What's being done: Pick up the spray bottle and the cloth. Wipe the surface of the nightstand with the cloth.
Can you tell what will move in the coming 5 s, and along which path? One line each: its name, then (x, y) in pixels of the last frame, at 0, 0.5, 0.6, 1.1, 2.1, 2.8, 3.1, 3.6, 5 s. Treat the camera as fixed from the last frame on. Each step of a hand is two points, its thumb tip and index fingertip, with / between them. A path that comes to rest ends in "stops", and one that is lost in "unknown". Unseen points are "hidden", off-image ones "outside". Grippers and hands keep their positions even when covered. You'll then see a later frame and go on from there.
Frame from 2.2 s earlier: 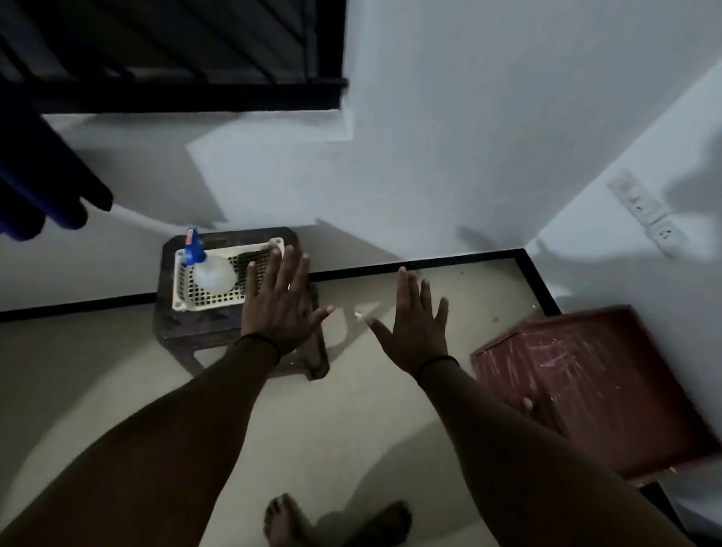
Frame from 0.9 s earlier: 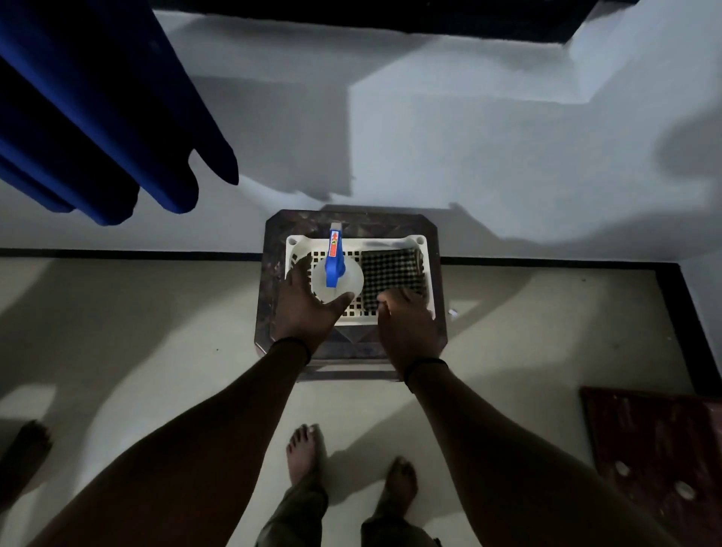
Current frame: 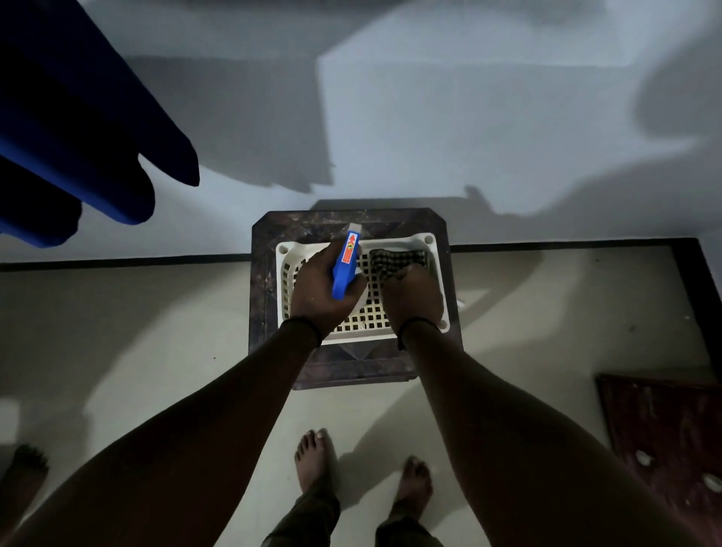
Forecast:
white spray bottle with blue nozzle: (344, 280) (351, 280) (356, 278) (661, 127) outside outside outside outside (720, 529)
checkered cloth: (399, 268) (422, 287) (445, 292) outside outside outside outside outside outside
left hand: (363, 276)/(352, 249) (373, 272)/(371, 248) (385, 262)/(381, 238) outside outside outside outside outside outside
right hand: (400, 276)/(398, 278) (447, 257)/(435, 268) (448, 237)/(435, 263) outside outside outside outside outside outside

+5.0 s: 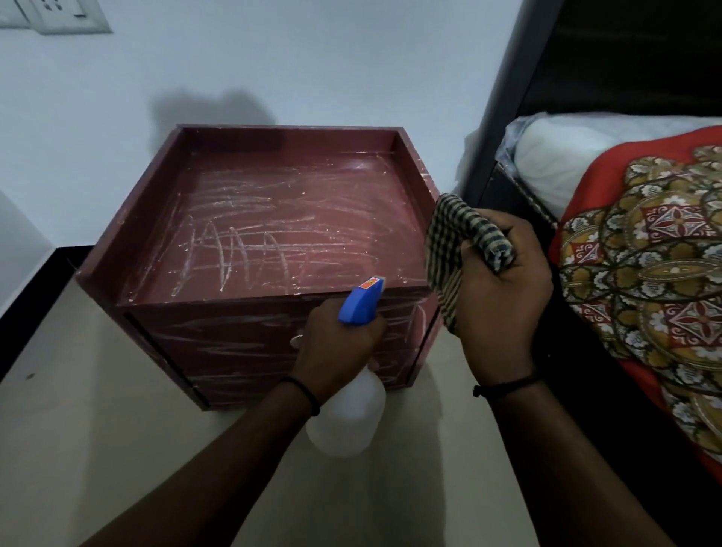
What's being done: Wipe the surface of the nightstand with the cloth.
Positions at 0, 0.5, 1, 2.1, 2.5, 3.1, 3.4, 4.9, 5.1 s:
white spray bottle with blue nozzle: (351, 374) (354, 369) (334, 374) (307, 364) (306, 361) (295, 353) (297, 363) (258, 390) (256, 396)
checkered cloth: (460, 250) (469, 251) (444, 238) (399, 273) (410, 273) (361, 276) (388, 270) (395, 252) (378, 254)
left hand: (379, 319)/(362, 331) (378, 309)/(359, 330) (353, 316)/(337, 336) (329, 303)/(311, 321) (327, 298)/(311, 314) (321, 293)/(304, 307) (321, 297)/(306, 316) (279, 322)/(267, 338) (284, 328)/(271, 347)
right hand: (469, 247)/(470, 223) (477, 249)/(476, 224) (444, 252)/(447, 218) (369, 293)/(378, 272) (371, 296)/(374, 268) (345, 302)/(350, 272) (358, 299)/(357, 258) (399, 239)/(392, 220) (384, 241)/(374, 220)

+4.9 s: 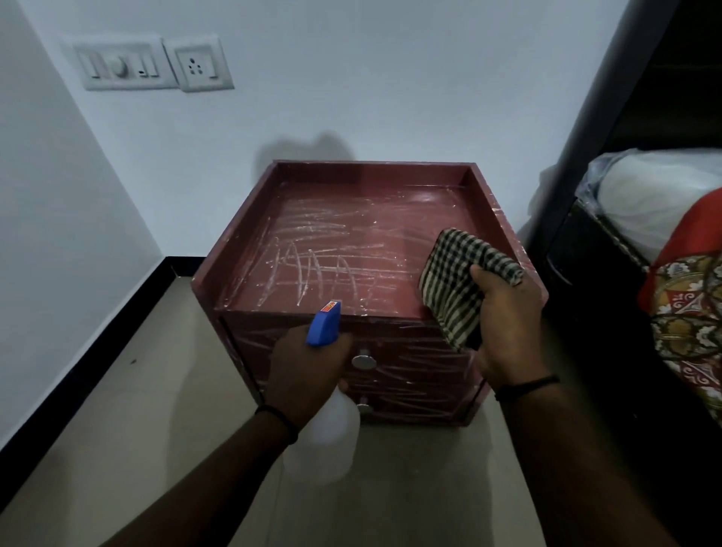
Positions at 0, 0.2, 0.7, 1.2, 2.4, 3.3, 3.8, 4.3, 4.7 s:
white spray bottle with blue nozzle: (323, 400) (320, 406) (319, 412) (273, 400) (264, 394) (283, 390) (288, 386) (289, 384) (266, 388)
checkered cloth: (463, 284) (445, 285) (454, 280) (386, 292) (346, 294) (453, 281) (381, 292) (425, 285) (373, 288)
left hand: (347, 339)/(333, 353) (351, 346)/(336, 362) (337, 353)/(329, 369) (282, 337)/(278, 351) (281, 328)/(271, 344) (295, 333)/(290, 345) (307, 327)/(295, 341) (301, 327)/(296, 337) (273, 329)/(269, 342)
right hand: (467, 272)/(461, 253) (452, 273)/(444, 252) (462, 267)/(455, 241) (352, 328)/(358, 295) (326, 332)/(319, 286) (426, 308)/(426, 275) (387, 322)/(375, 279) (399, 325)/(405, 282) (347, 326)/(349, 277)

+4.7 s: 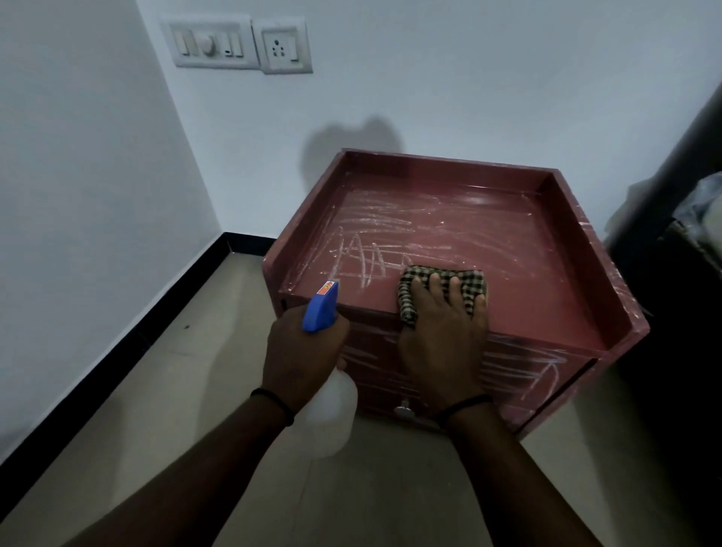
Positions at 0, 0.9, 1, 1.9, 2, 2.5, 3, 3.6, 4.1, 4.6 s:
white spray bottle with blue nozzle: (323, 379) (297, 382) (300, 379) (277, 387) (272, 390) (264, 380) (267, 382) (276, 370) (293, 372) (305, 376)
checkered cloth: (441, 293) (426, 261) (430, 262) (392, 282) (372, 274) (316, 287) (324, 283) (341, 285) (349, 286) (377, 286)
left hand: (335, 321)/(330, 333) (308, 318)/(304, 332) (312, 318)/(308, 334) (293, 325)/(287, 340) (289, 326)/(283, 339) (275, 314)/(274, 327) (283, 313)/(278, 329) (286, 311)/(281, 324) (307, 312)/(300, 329) (323, 315)/(311, 334)
right hand: (410, 328)/(415, 278) (433, 263)/(426, 228) (437, 262)/(431, 227) (354, 301)/(373, 269) (337, 294)/(354, 262) (287, 308)/(283, 282) (290, 297)/(293, 271) (309, 316)/(313, 275) (316, 321)/(318, 282) (349, 315)/(346, 275)

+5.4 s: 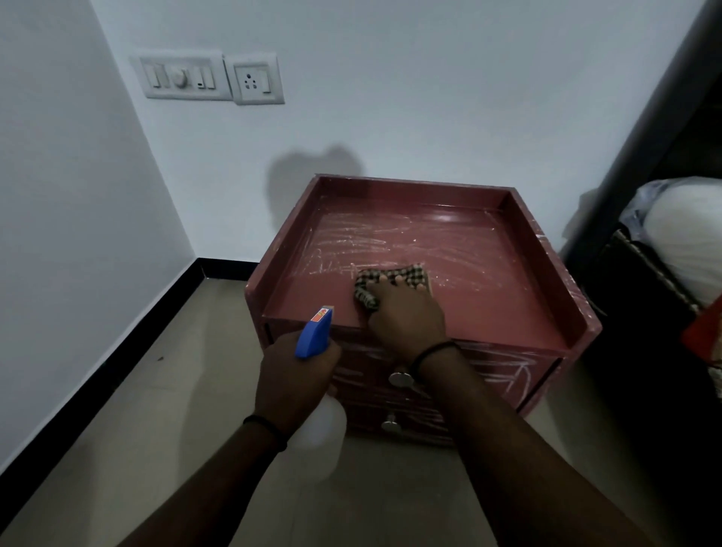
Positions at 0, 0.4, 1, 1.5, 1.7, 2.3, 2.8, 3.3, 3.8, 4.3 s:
white spray bottle with blue nozzle: (312, 403) (319, 400) (349, 405) (385, 404) (386, 406) (395, 414) (414, 414) (472, 435) (477, 417) (453, 408)
checkered cloth: (391, 285) (408, 302) (447, 302) (474, 304) (484, 320) (529, 337) (533, 389) (517, 456) (516, 464) (533, 416)
left hand: (329, 345)/(320, 359) (336, 345)/(326, 363) (370, 350)/(361, 363) (417, 349)/(397, 363) (413, 351)/(401, 363) (424, 356)/(415, 366) (455, 360)/(430, 367) (527, 386)/(502, 393) (519, 372)/(498, 379) (488, 354)/(469, 363)
right hand: (374, 309)/(368, 283) (395, 327)/(385, 292) (428, 323)/(420, 294) (452, 317)/(448, 294) (463, 342)/(457, 313) (505, 365)/(494, 327) (528, 362)/(526, 371) (516, 423)/(506, 428) (505, 419)/(497, 426) (559, 390)/(546, 396)

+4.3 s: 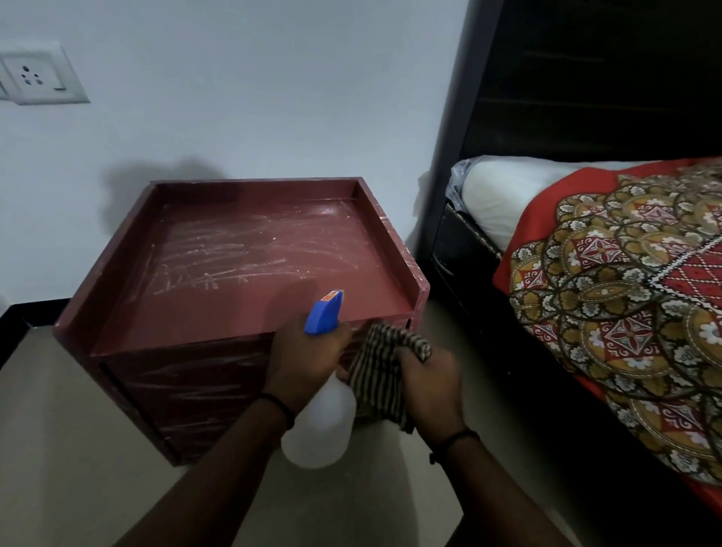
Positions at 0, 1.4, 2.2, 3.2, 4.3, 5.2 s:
white spray bottle with blue nozzle: (320, 388) (267, 391) (261, 388) (257, 389) (227, 386) (205, 384)
checkered cloth: (386, 372) (363, 257) (351, 292) (332, 282) (303, 286) (274, 271)
left hand: (342, 330)/(329, 342) (291, 328)/(276, 342) (281, 325)/(274, 340) (274, 328)/(266, 340) (249, 325)/(244, 337) (225, 324)/(221, 333)
right hand: (402, 344)/(393, 352) (346, 268)/(342, 260) (335, 315)/(327, 292) (318, 307)/(311, 286) (290, 315)/(283, 284) (257, 296)/(255, 275)

